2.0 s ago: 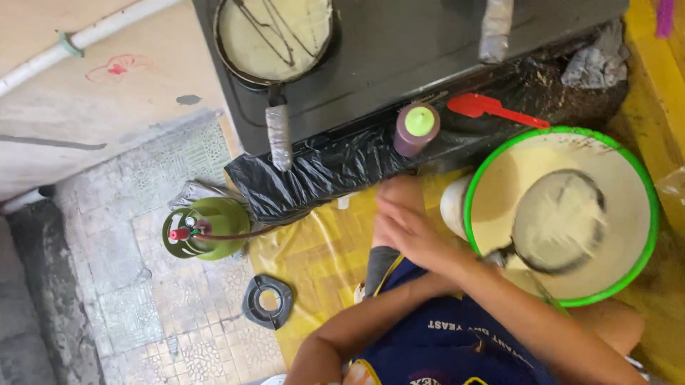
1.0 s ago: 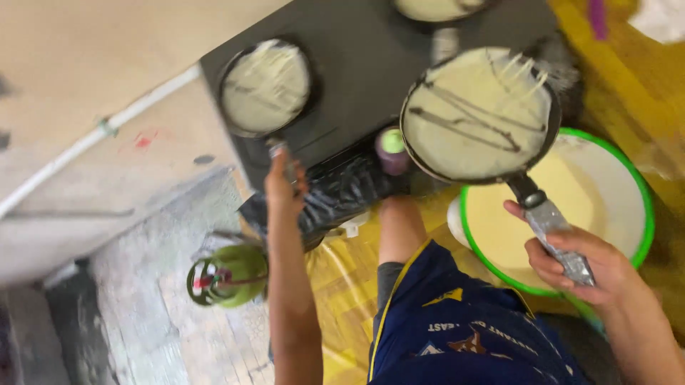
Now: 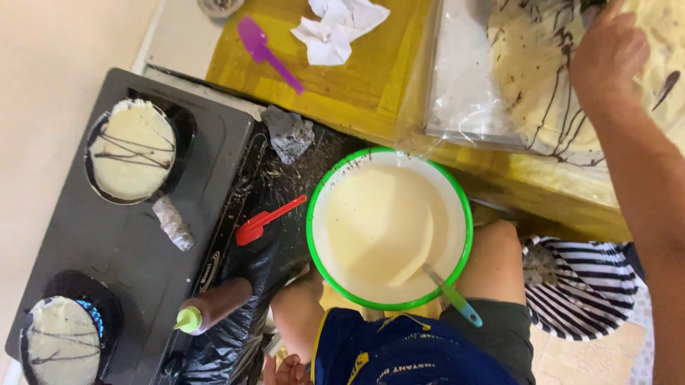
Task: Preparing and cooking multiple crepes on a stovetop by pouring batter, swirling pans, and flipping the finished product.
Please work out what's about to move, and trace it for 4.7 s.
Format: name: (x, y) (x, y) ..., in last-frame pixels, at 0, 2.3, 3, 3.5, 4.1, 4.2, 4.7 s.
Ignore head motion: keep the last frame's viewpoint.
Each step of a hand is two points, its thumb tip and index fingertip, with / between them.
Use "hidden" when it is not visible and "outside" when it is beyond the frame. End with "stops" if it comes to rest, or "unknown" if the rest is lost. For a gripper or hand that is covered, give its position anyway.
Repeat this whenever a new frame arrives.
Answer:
black frying pan with wrapped handle: hidden (301, 176) (308, 174) (317, 173) (318, 170) (319, 169) (326, 171)
left hand: (266, 357)/(296, 361) (333, 291)/(330, 286) (340, 292)/(336, 284) (344, 289)/(341, 282) stops

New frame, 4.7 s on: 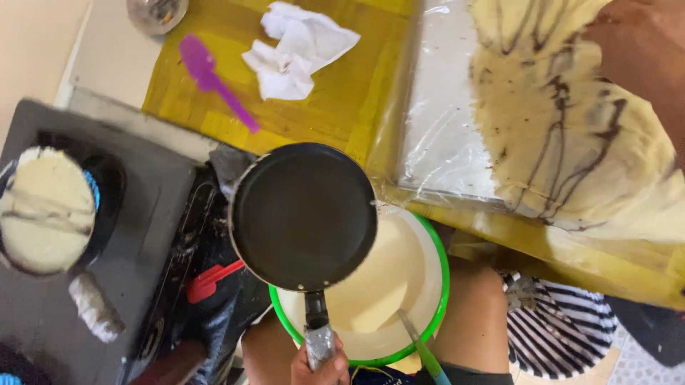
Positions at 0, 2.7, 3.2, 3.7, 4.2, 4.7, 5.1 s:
black frying pan with wrapped handle: (303, 217) (266, 256) (293, 252) (240, 231) outside (311, 302) (302, 302)
chocolate squeeze bottle with green cap: (171, 366) (171, 366) (171, 366) (171, 366) (185, 319) (322, 296) (414, 299)
plastic-lined tray of crepes: (544, 109) hidden hidden (405, 159) stops
left hand: (341, 358)/(335, 340) (312, 329)/(310, 316) (311, 330)/(323, 311) (313, 373)/(308, 359) outside outside outside

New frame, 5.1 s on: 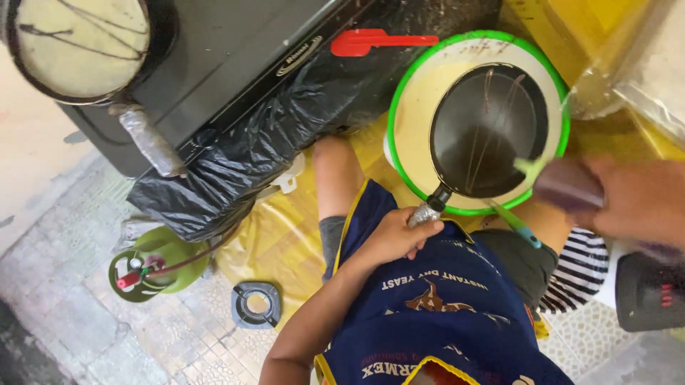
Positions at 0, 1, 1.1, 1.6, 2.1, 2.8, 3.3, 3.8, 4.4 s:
black frying pan with wrapped handle: (489, 130) (452, 71) (465, 96) (486, 111) (506, 106) (497, 67) (564, 129) (582, 139) (518, 117)
chocolate squeeze bottle with green cap: (578, 190) (305, 89) stops
ladle with green handle: (511, 220) (487, 181) (503, 188) (564, 170) (548, 139) (606, 116) (605, 134) (614, 140) (588, 167)
left hand: (439, 225)/(431, 229) (405, 209)/(384, 223) (413, 198)/(393, 211) (411, 183)/(387, 188) (423, 162)/(417, 179) (439, 195)/(437, 190) (478, 169)/(463, 189) (463, 218)/(449, 219) (424, 183)/(403, 181)
right hand: (577, 213)/(592, 161) (479, 189)/(498, 171) (520, 199)/(530, 195) (629, 216)/(637, 223) (612, 203)/(630, 173) (673, 206)/outside (647, 214)/(675, 179) (638, 214)/(663, 191) (604, 216)/(618, 205)

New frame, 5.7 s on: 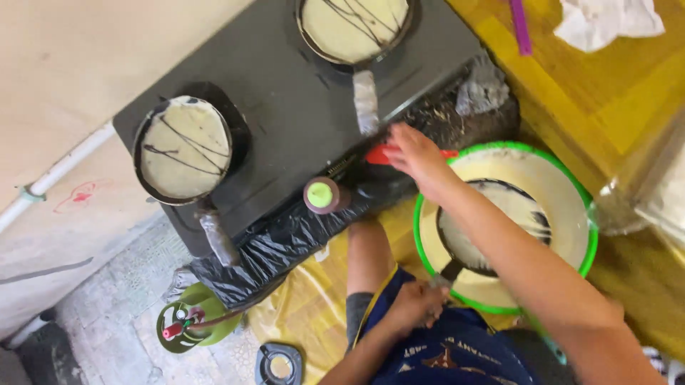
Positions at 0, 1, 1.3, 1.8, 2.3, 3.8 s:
black frying pan with wrapped handle: (493, 227) (396, 19) (411, 21) (411, 21) hidden hidden
black frying pan with wrapped handle: (355, 21) outside outside outside (345, 134) (487, 245)
chocolate squeeze bottle with green cap: (325, 196) (325, 196) (325, 196) (325, 196) hidden (605, 336)
left hand: (442, 288)/(439, 299) (346, 103)/(353, 108) (427, 203)/(396, 178) (461, 261)/(442, 234) (443, 299)/(431, 271) (436, 312)/(425, 325)
right hand: (405, 133)/(393, 134) outside/(659, 244) outside outside (443, 252)/(413, 262) (572, 327)/(601, 290)

